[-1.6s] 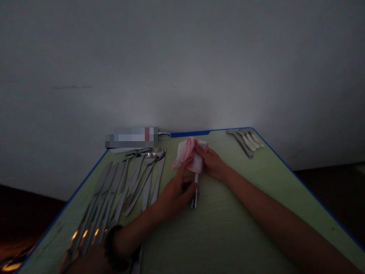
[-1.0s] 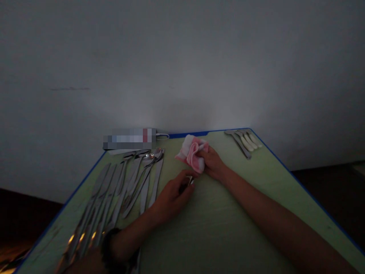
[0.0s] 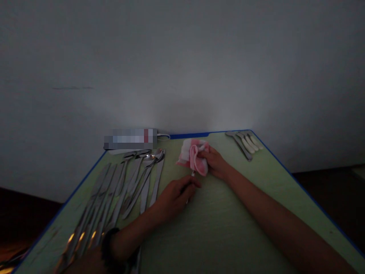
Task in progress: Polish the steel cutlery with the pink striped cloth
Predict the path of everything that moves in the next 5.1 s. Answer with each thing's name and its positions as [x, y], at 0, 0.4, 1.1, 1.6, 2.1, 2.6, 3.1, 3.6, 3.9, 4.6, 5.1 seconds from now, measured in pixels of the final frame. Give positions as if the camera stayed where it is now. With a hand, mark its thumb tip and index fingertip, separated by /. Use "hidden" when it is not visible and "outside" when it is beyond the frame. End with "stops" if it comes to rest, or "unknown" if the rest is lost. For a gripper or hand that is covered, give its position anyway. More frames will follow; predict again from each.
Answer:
pink striped cloth: [193, 156] [193, 155] [192, 155] [192, 154] [193, 155] [192, 156] [192, 157] [195, 153] [198, 149] [195, 154] [195, 154]
left hand: [195, 187]/[200, 189] [195, 186]/[196, 165] [195, 186]/[191, 161] [195, 188]/[190, 160] [195, 187]/[190, 160] [196, 187]/[190, 160] [196, 190]/[192, 162] [197, 188]/[194, 162] [194, 181]/[197, 165] [197, 190]/[204, 192] [199, 195]/[206, 196]
right hand: [197, 154]/[196, 149] [198, 146]/[195, 146] [194, 154]/[193, 150] [193, 157]/[192, 151] [194, 158]/[192, 152] [194, 152]/[193, 150] [196, 157]/[195, 150] [200, 145]/[196, 153] [207, 141]/[200, 145] [201, 147]/[196, 150] [199, 149]/[196, 148]

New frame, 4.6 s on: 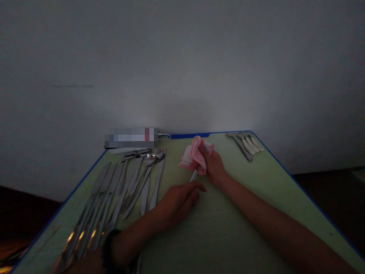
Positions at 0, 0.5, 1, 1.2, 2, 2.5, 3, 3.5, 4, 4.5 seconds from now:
pink striped cloth: [196, 155] [196, 154] [194, 156] [190, 157] [193, 156] [200, 151] [188, 161] [192, 157] [199, 150] [208, 147]
long steel spoon: [194, 174] [196, 175] [193, 175] [193, 176] [190, 176] [197, 173] [191, 167] [192, 178] [198, 172] [200, 166]
left hand: [198, 191]/[204, 193] [200, 196]/[207, 197] [197, 190]/[204, 192] [197, 189]/[204, 192] [195, 188]/[202, 190] [197, 193]/[205, 193] [197, 189]/[203, 192] [197, 195]/[205, 194] [197, 193]/[204, 194] [196, 184]/[197, 173]
right hand: [202, 148]/[197, 151] [199, 149]/[197, 149] [200, 147]/[194, 150] [196, 152]/[195, 148] [196, 150]/[192, 151] [204, 144]/[201, 146] [196, 152]/[191, 159] [201, 148]/[196, 154] [206, 143]/[203, 142] [216, 138]/[206, 141]

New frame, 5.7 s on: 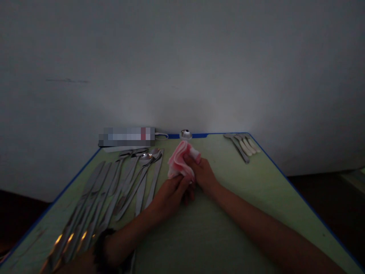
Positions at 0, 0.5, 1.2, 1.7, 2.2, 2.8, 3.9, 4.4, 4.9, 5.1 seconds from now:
pink striped cloth: [182, 161] [195, 153] [197, 155] [203, 153] [193, 156] [193, 154] [203, 153] [199, 151] [193, 156] [199, 159]
long steel spoon: [185, 161] [198, 175] [194, 173] [197, 169] [195, 177] [194, 176] [197, 167] [196, 171] [187, 168] [190, 171]
left hand: [191, 178]/[193, 194] [197, 197]/[192, 213] [194, 185]/[199, 181] [195, 184]/[199, 175] [197, 193]/[204, 187] [196, 192]/[195, 167] [190, 182]/[198, 178] [194, 184]/[199, 189] [189, 177]/[191, 182] [191, 181]/[193, 187]
right hand: [187, 157]/[187, 170] [205, 143]/[199, 146] [200, 146]/[198, 150] [213, 138]/[202, 144] [197, 158]/[195, 152] [195, 156]/[194, 152] [205, 143]/[200, 145] [207, 142]/[199, 149] [197, 149]/[195, 153] [198, 152]/[197, 155]

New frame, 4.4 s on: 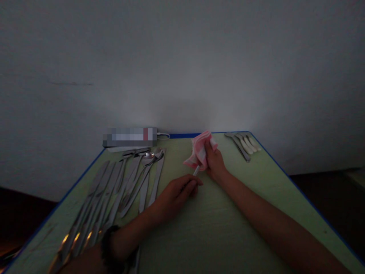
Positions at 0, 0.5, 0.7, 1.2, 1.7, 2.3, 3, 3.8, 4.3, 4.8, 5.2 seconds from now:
pink striped cloth: [200, 151] [195, 156] [200, 158] [190, 160] [210, 145] [198, 145] [216, 96] [201, 155] [217, 133] [221, 118] [226, 106]
long steel spoon: [197, 170] [188, 168] [191, 170] [188, 165] [184, 142] [174, 136] [182, 119] [180, 141] [168, 121] [183, 121] [173, 109]
left hand: [195, 183]/[200, 188] [190, 176]/[192, 181] [193, 180]/[195, 186] [191, 176]/[196, 177] [177, 149]/[177, 156] [171, 144]/[179, 151] [169, 117]/[173, 132] [170, 137]/[169, 151] [152, 125]/[158, 132] [163, 134]/[162, 144] [158, 123]/[153, 136]
right hand: [208, 142]/[200, 149] [198, 149]/[196, 153] [199, 152]/[199, 155] [195, 154]/[191, 160] [205, 139]/[199, 131] [200, 138]/[184, 130] [235, 86]/[224, 110] [197, 146]/[196, 151] [216, 128]/[203, 120] [233, 98]/[219, 102] [237, 94]/[220, 91]

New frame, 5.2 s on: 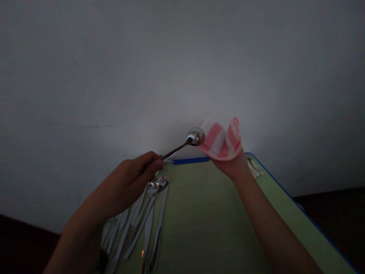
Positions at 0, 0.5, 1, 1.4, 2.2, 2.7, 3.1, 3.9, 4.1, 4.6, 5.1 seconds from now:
pink striped cloth: [221, 140] [202, 149] [209, 146] [184, 158] [215, 143] [212, 146] [206, 148] [196, 191] [195, 186] [195, 177] [195, 176]
long steel spoon: [176, 150] [192, 167] [195, 167] [201, 145] [202, 160] [198, 163] [196, 164] [182, 156] [193, 161] [224, 182] [226, 181]
left hand: [163, 165]/[159, 174] [189, 173]/[190, 181] [190, 181]/[193, 194] [183, 178]/[187, 188] [194, 172]/[191, 184] [191, 171]/[188, 184] [187, 173]/[184, 185] [175, 164]/[175, 175] [189, 176]/[190, 183] [200, 196]/[199, 193] [202, 206]/[202, 190]
right hand: [230, 130]/[215, 128] [212, 137]/[201, 136] [214, 140]/[201, 146] [194, 152]/[187, 170] [218, 131]/[214, 138] [226, 137]/[211, 146] [214, 139]/[205, 149] [192, 180]/[194, 176] [196, 155]/[194, 163] [219, 175]/[225, 179] [228, 182]/[229, 181]

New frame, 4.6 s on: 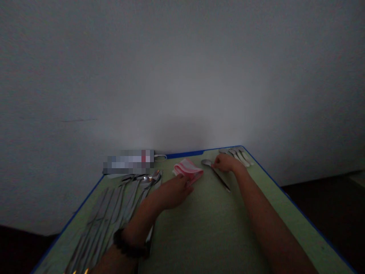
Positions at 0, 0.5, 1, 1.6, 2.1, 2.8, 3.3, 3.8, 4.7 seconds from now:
pink striped cloth: [188, 170] [188, 169] [189, 170] [189, 170] [189, 170] [189, 170] [189, 170] [189, 170] [179, 171]
long steel spoon: [217, 174] [218, 172] [229, 171] [231, 170] [233, 159] [234, 160] [234, 161] [234, 161] [232, 163]
left hand: [192, 187]/[192, 185] [195, 196]/[195, 182] [199, 195]/[196, 181] [199, 195]/[196, 181] [199, 196]/[196, 181] [199, 196]/[196, 182] [199, 196]/[196, 181] [199, 196]/[195, 180] [140, 196]/[134, 197]
right hand: [212, 168]/[218, 171] [220, 174]/[221, 173] [233, 173]/[232, 175] [227, 169]/[228, 171] [231, 153]/[233, 156] [229, 155]/[231, 157] [229, 156]/[232, 157] unknown

